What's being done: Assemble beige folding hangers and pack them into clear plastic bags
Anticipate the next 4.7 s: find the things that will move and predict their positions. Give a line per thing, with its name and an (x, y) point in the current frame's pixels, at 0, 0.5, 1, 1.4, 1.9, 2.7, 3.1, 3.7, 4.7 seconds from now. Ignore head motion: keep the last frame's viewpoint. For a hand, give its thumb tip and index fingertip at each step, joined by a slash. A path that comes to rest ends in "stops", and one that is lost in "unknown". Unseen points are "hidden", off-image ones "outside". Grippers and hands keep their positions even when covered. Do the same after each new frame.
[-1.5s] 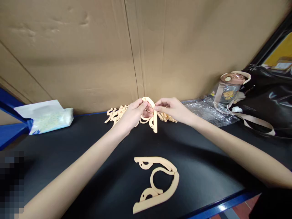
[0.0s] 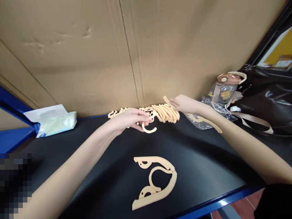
beige folding hanger: (169, 176) (169, 176) (169, 176) (169, 176) (169, 176) (168, 174) (169, 166) (169, 164) (174, 152)
long beige hanger arm: (182, 111) (170, 96) (162, 117) (163, 120) (173, 106) (177, 111) stops
short beige hanger end piece: (211, 124) (149, 119) (147, 122) (147, 120) (121, 111) hidden hidden hidden hidden
left hand: (153, 118)/(148, 122) (145, 102)/(146, 111) (152, 116)/(151, 117) (151, 116)/(151, 121) (125, 111)/(122, 112) (142, 152)/(143, 154) (145, 152)/(144, 156) (147, 148)/(146, 144) (144, 134)/(139, 146)
right hand: (169, 105)/(174, 109) (174, 91)/(169, 95) (158, 114)/(160, 115) (160, 116)/(158, 119) (169, 102)/(173, 107) (169, 107)/(170, 107) (171, 106)/(169, 103) (171, 102)/(168, 104) (153, 133)/(152, 135)

